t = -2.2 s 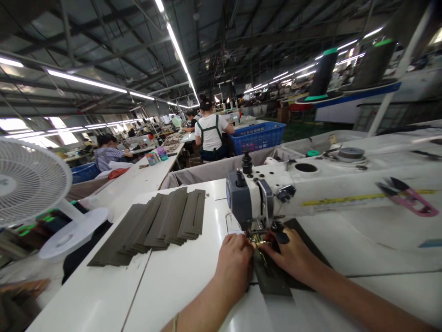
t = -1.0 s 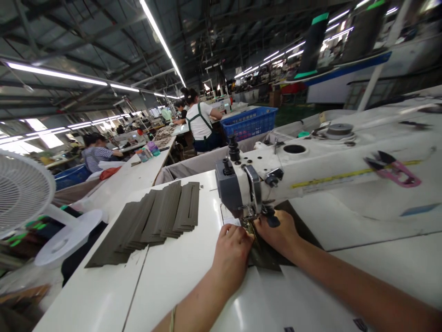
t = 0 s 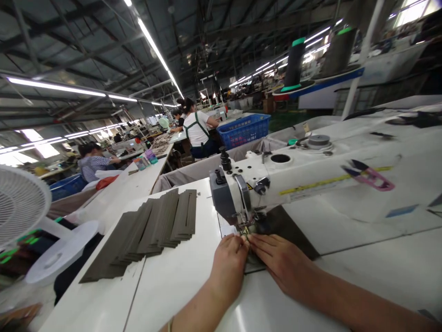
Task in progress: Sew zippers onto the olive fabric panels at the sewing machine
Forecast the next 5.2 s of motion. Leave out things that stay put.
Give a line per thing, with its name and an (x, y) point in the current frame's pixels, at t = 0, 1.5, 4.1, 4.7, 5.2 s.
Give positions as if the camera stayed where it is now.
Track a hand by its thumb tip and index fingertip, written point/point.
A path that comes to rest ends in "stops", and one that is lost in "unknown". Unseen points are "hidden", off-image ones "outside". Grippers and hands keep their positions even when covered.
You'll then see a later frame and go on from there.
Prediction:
olive fabric panel with zipper: (276, 236) (273, 224) (273, 251) (280, 256) (285, 259)
left hand: (247, 248)/(253, 245) (240, 240)/(244, 244) (230, 249)/(237, 264) unknown
right hand: (266, 256)/(246, 246) (257, 238)/(244, 237) unknown

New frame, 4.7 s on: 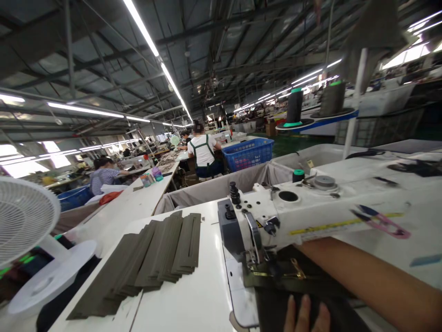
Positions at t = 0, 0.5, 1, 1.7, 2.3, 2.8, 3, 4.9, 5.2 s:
olive fabric panel with zipper: (296, 307) (302, 312) (304, 314) (302, 303) (301, 298) (301, 300) (310, 305) hidden hidden

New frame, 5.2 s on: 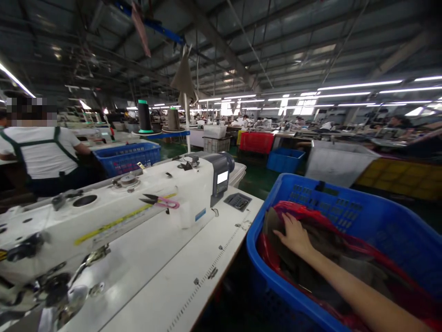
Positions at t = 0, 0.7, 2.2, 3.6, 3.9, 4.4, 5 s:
olive fabric panel with zipper: (280, 235) (172, 331) outside outside outside outside outside
right hand: (272, 228)/(274, 226) (169, 271)/(168, 277) (175, 310)/(168, 283) (152, 281)/(164, 277) (152, 265)/(156, 265) outside/(110, 309) outside

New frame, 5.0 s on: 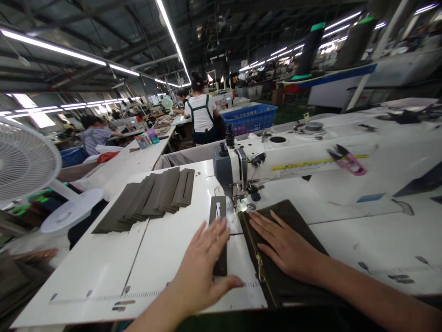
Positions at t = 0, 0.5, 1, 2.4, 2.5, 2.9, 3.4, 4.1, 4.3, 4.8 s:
olive fabric panel with zipper: (287, 254) (281, 247) (283, 248) (276, 242) (277, 238) (276, 238) (276, 238) (275, 245) (275, 239) (274, 227)
slotted olive fabric strip: (218, 232) (226, 257) (239, 273) (242, 256) (241, 252) (234, 251) (236, 252) (245, 251) (246, 247) (250, 240)
left hand: (245, 289)/(236, 236) (224, 312)/(224, 245) (227, 307)/(236, 273) (239, 234)/(242, 230) (240, 233)/(241, 231) (229, 237)/(239, 230) (236, 233)/(241, 229) (238, 234)/(242, 228) (238, 233)/(242, 226) (240, 220)/(242, 216)
right hand: (261, 243)/(247, 222) (259, 238)/(245, 220) (257, 238)/(244, 219) (254, 239)/(238, 218) (252, 238)/(235, 217) (246, 234)/(235, 217) (247, 235)/(237, 216) (257, 242)/(239, 224) (256, 241)/(238, 224) (255, 232)/(240, 217)

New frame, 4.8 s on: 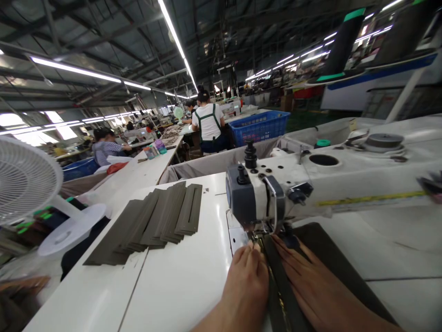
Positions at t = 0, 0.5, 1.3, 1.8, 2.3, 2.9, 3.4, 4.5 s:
olive fabric panel with zipper: (318, 281) (323, 295) (323, 298) (326, 292) (333, 297) (317, 267) (306, 252) (301, 253)
slotted olive fabric strip: (278, 288) (283, 301) (282, 306) (274, 295) (279, 290) (274, 267) (267, 250) (269, 256)
left hand: (264, 265)/(266, 256) (263, 266)/(267, 255) (265, 260)/(265, 256) (256, 263)/(264, 255) (266, 281)/(270, 278) (265, 266)/(267, 263) (259, 251)/(261, 253) (266, 273)/(274, 269)
right hand: (287, 281)/(263, 257) (290, 280)/(263, 253) (283, 269)/(263, 248) outside outside (299, 317)/(277, 308) (286, 286)/(268, 282) (274, 236)/(274, 243)

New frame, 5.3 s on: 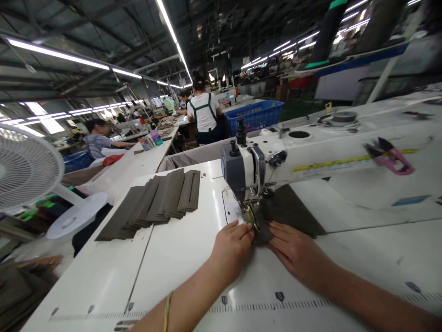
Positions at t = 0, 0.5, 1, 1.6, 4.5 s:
olive fabric panel with zipper: (285, 214) (283, 211) (281, 202) (274, 204) hidden
slotted olive fabric strip: (258, 221) (256, 217) (253, 210) (250, 210) hidden
left hand: (251, 238)/(257, 236) (252, 225)/(255, 229) (247, 214)/(248, 218) (245, 213)/(245, 217) unknown
right hand: (271, 242)/(256, 237) (267, 228)/(256, 230) (264, 213)/(256, 222) (263, 212)/(253, 216) unknown

